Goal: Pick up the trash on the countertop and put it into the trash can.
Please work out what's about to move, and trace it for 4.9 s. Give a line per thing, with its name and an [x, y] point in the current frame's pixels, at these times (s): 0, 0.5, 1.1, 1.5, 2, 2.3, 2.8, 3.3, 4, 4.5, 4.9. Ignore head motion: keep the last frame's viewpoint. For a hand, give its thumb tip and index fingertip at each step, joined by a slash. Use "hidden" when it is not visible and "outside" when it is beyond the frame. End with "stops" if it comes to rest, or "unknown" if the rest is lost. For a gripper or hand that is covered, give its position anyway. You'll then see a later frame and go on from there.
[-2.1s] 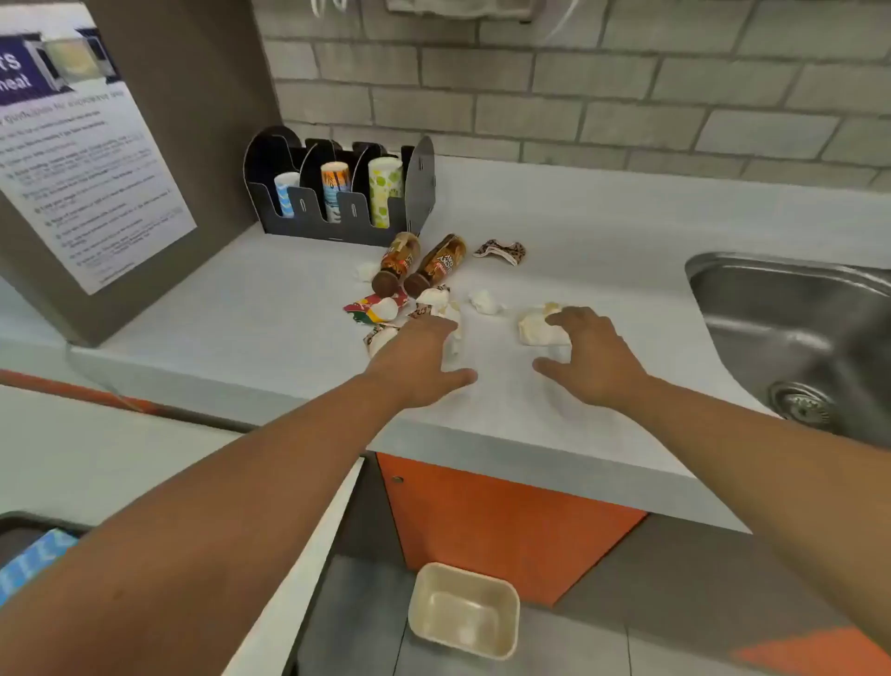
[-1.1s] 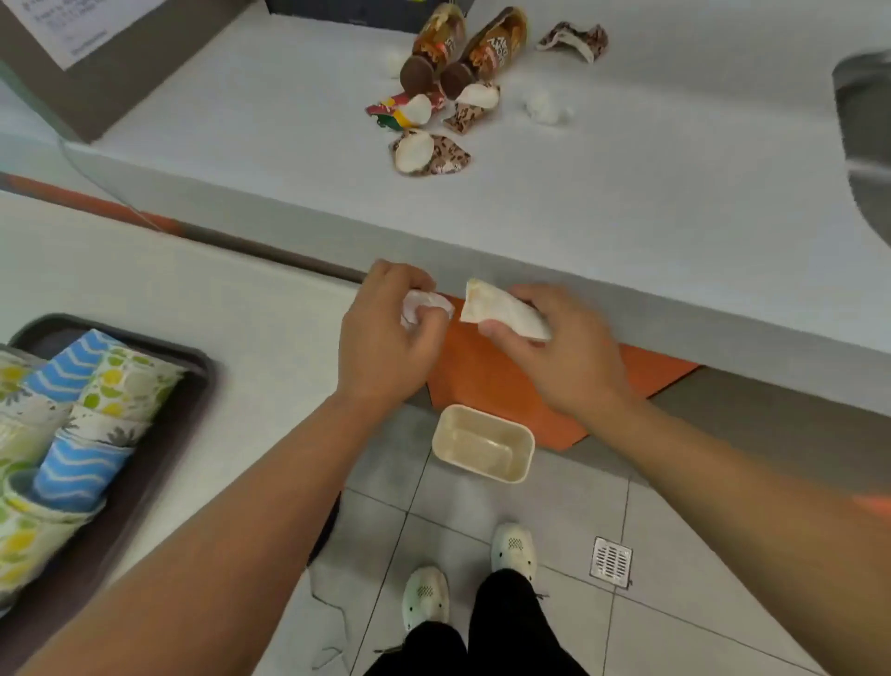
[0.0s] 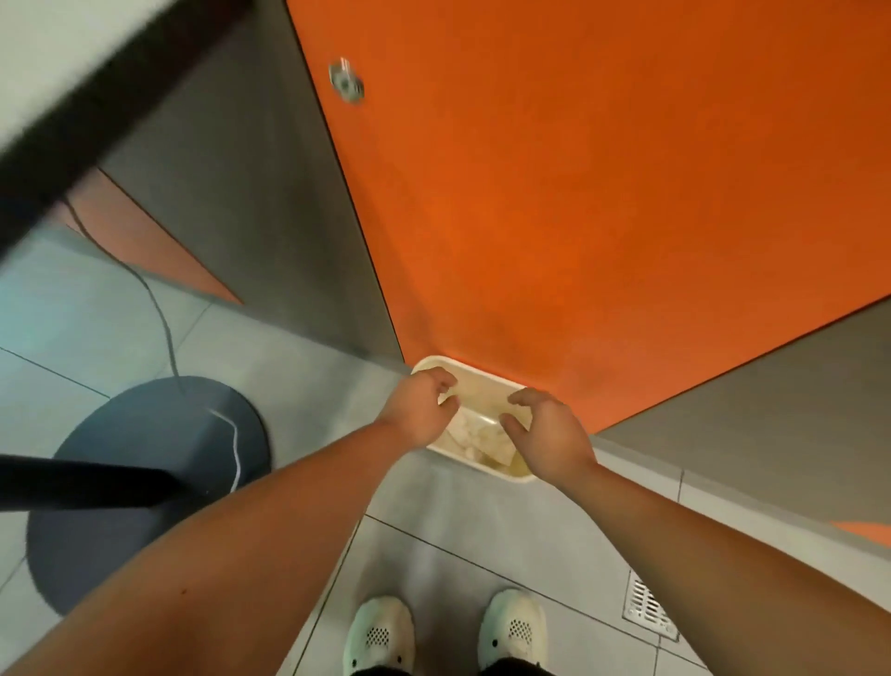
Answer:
crushed leopard-print paper cup: hidden hidden hidden outside hidden hidden hidden [455, 376] [436, 409] [427, 425] [427, 425]
crushed leopard-print paper cup: outside outside outside outside outside hidden [705, 35] [515, 415] [481, 456] stops

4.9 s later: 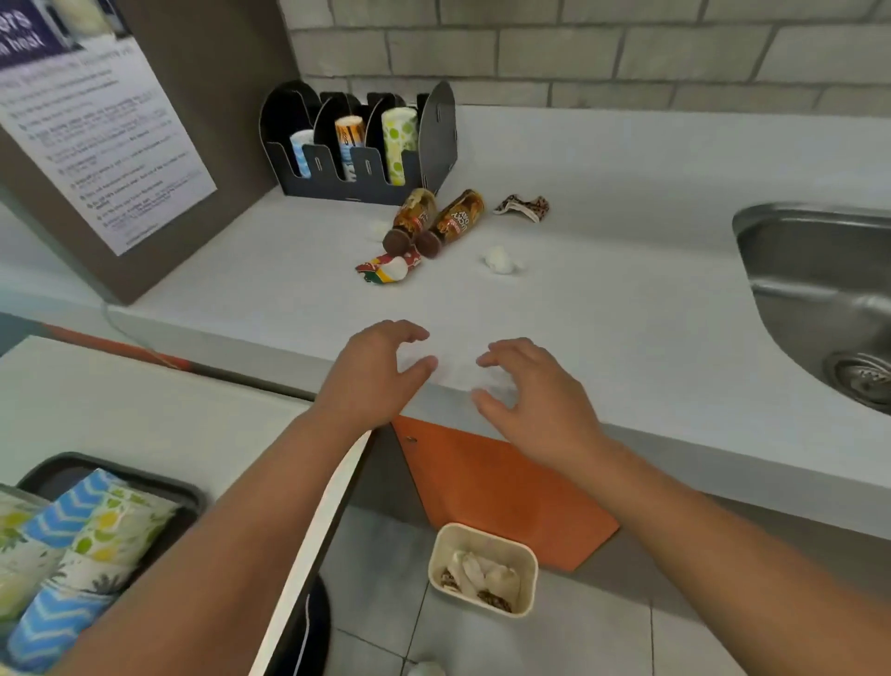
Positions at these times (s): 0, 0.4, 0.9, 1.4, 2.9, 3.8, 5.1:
crushed red multicolored paper cup: [388, 268] [388, 268] [407, 267] [442, 295] [475, 559] [471, 568] [471, 568]
crumpled white tissue: [501, 261] [494, 259] [486, 258] [502, 294] [491, 568] [501, 572] [501, 572]
left hand: [437, 353]/[428, 328] [414, 284]/[384, 246] [415, 268]/[393, 256] [449, 290]/[441, 278] [473, 564]/[468, 557] [464, 518]/[462, 503] [429, 218]/[401, 211]
right hand: [476, 384]/[477, 354] [461, 282]/[469, 258] [485, 263]/[485, 246] [496, 293]/[489, 278] [492, 576]/[491, 562] [490, 533]/[490, 519] [432, 203]/[454, 194]

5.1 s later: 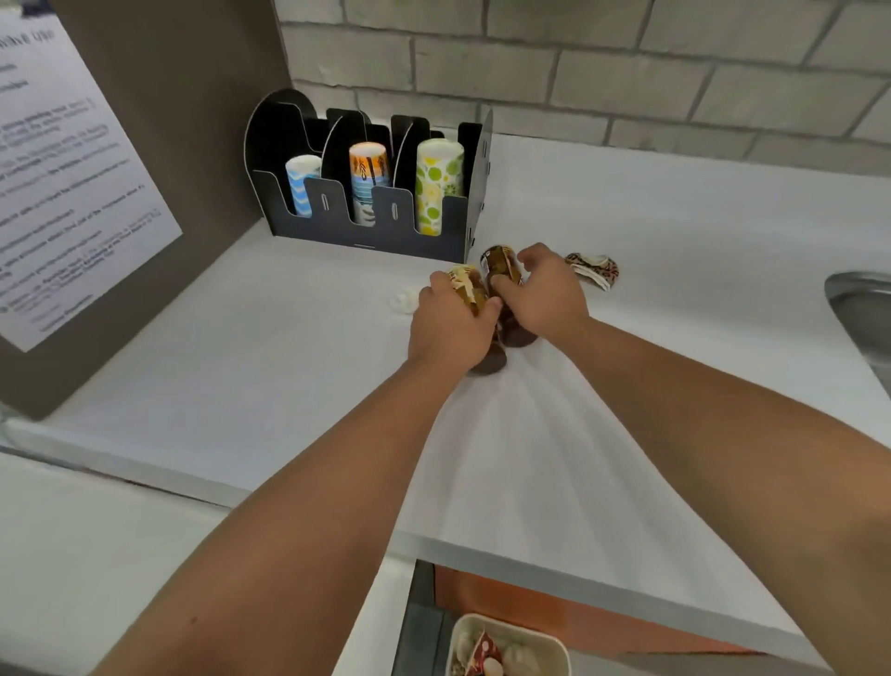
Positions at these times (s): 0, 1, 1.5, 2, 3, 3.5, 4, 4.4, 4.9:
brown coffee bottle: [476, 309] [547, 517] [520, 667] [488, 637] [479, 656] stops
brown coffee bottle: [507, 290] [658, 556] outside [517, 648] [508, 662] stops
crumpled white tissue: [406, 300] [406, 300] [406, 300] [406, 300] [406, 300] [406, 300] [420, 293] [431, 288] [494, 309]
crushed leopard-print paper cup: [593, 269] [593, 269] [593, 269] [593, 269] [593, 269] [593, 269] [593, 269] [568, 265] [571, 302]
left hand: [496, 297]/[451, 281] outside/[599, 592] outside outside/[490, 645] outside/[579, 649] [541, 475]/[501, 413] [439, 302]/[425, 273] [428, 289]/[428, 270] [505, 308]/[492, 292]
right hand: [496, 274]/[517, 259] [679, 632]/[701, 534] outside outside/[523, 652] outside [614, 501]/[610, 446] [547, 318]/[555, 290] [553, 277]/[568, 241] [555, 303]/[564, 274]

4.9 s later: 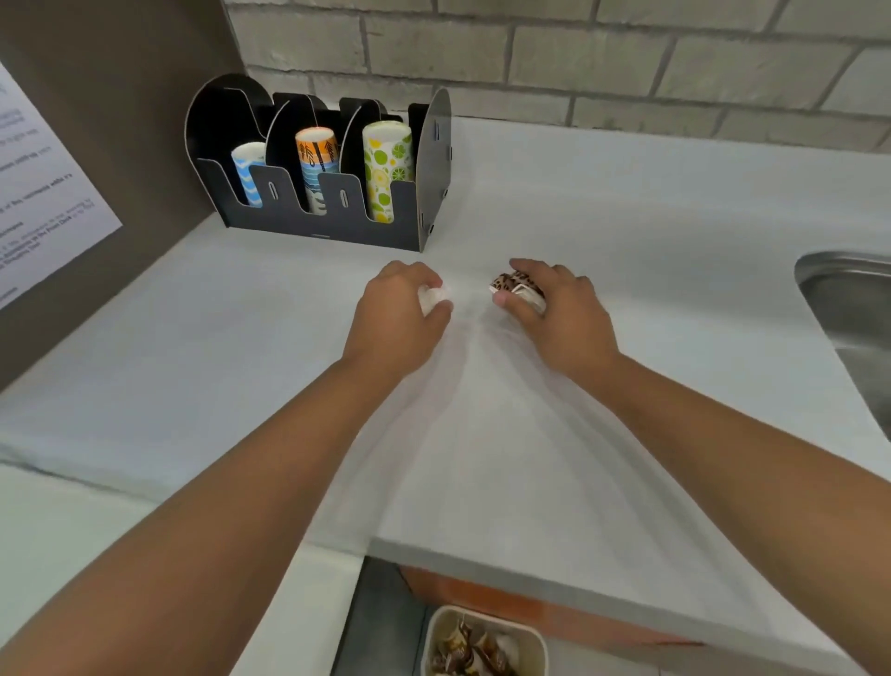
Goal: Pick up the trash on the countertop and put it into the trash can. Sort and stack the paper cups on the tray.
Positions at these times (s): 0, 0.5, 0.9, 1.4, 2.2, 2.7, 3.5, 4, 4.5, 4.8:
crumpled white tissue: [432, 297] outside outside [471, 674] outside outside hidden hidden hidden hidden
crushed leopard-print paper cup: [518, 289] outside outside [500, 667] outside outside outside outside hidden hidden
left hand: [447, 296]/[436, 280] [535, 632]/[503, 601] outside [472, 675]/[468, 662] [482, 666]/[475, 639] outside outside outside outside outside
right hand: [500, 290]/[514, 260] outside/[589, 600] outside outside/[496, 651] outside/[509, 654] outside outside outside outside outside

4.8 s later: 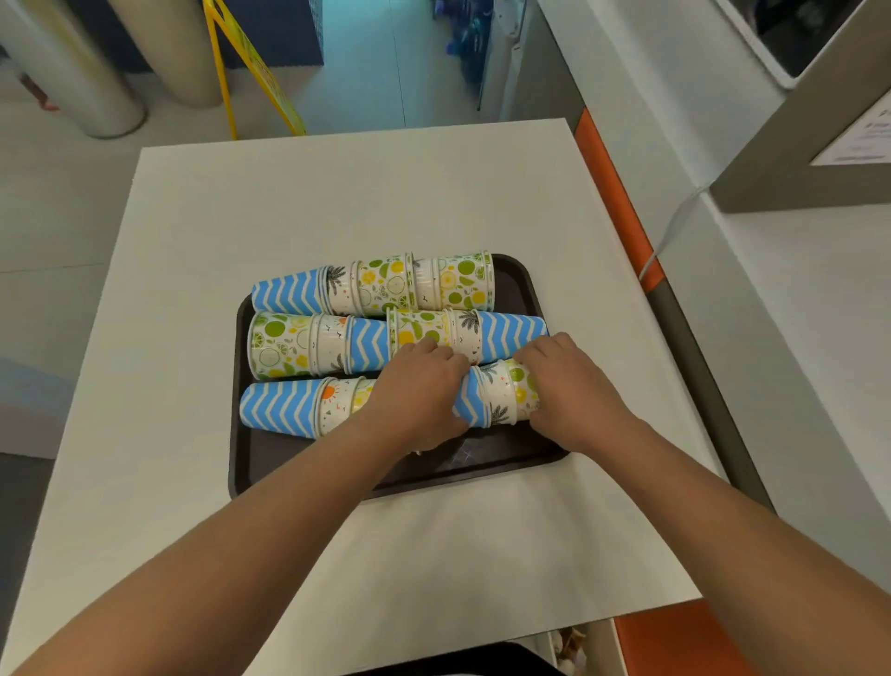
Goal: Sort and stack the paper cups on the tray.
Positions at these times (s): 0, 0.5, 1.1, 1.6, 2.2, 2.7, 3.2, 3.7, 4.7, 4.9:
blue wave-pattern paper cup: [471, 397] [490, 360] [475, 362] [460, 374] [496, 343] [580, 321] [529, 417] [515, 416] stops
palm-tree print paper cup: [498, 394] [528, 378] [470, 409] [454, 422] [462, 404] [453, 373] [453, 382] [460, 372] [509, 296] [548, 255]
green citrus-print paper cup: [525, 389] [555, 384] [464, 429] [452, 438] [461, 436] [453, 430] [455, 436] [460, 431] [479, 378] [480, 355]
left hand: [475, 413]/[468, 360] [503, 382]/[501, 314] [501, 396]/[477, 322] [475, 420]/[451, 323] [469, 436]/[434, 339] [484, 402]/[453, 338] [483, 413]/[452, 347] [493, 407]/[461, 336] [508, 394]/[472, 332] [505, 392]/[464, 337]
right hand: [528, 404]/[514, 356] [523, 414]/[530, 350] [473, 444]/[487, 385] [480, 413]/[497, 333] [481, 343]/[512, 295] [563, 315]/[604, 276] [512, 435]/[533, 387] [486, 378]/[495, 316] [520, 256]/[519, 273] [563, 205]/[553, 232]

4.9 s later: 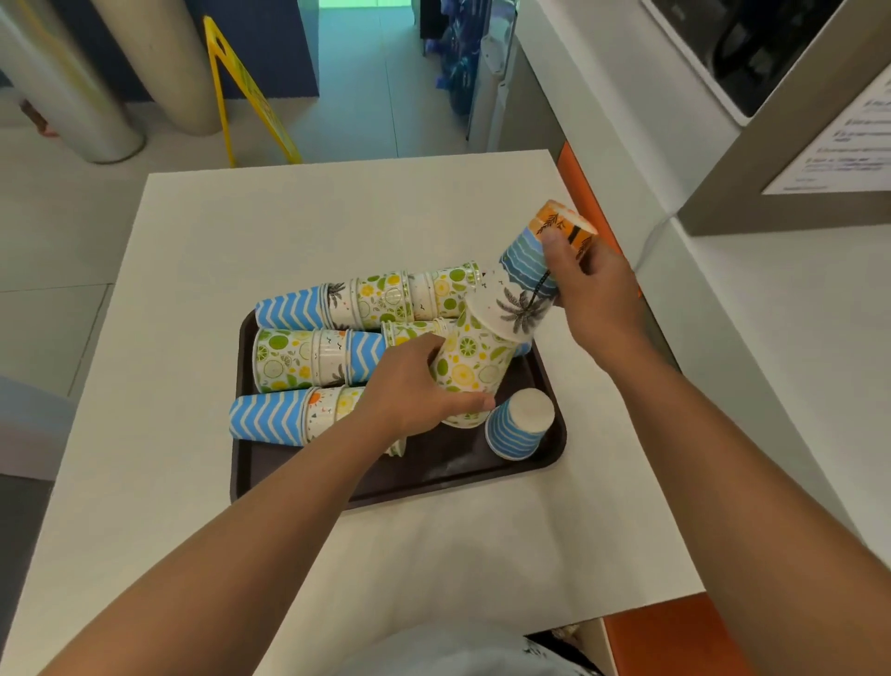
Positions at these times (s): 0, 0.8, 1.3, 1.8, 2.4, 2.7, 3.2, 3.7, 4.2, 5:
palm-tree print paper cup: [533, 270] [520, 355] [521, 365] stops
green citrus-print paper cup: [473, 365] [450, 331] [464, 324] [546, 227] [525, 247] [506, 262] [504, 276] [493, 279] stops
left hand: [497, 397]/[458, 348] [484, 366]/[437, 330] [492, 359]/[450, 323] [468, 293]/[452, 262] [480, 336]/[484, 313] [477, 348]/[482, 321] [476, 347]/[482, 318] [473, 348]/[481, 316] [350, 352]/[341, 325] [240, 402]/[219, 388]
right hand: [545, 228]/[537, 251] [509, 360]/[522, 331] [466, 299]/[477, 269] [541, 201]/[549, 200] [513, 242]/[533, 221] [491, 265]/[508, 238] [494, 287]/[507, 251] [481, 298]/[501, 257] [379, 360]/[384, 318] [354, 460]/[354, 397]

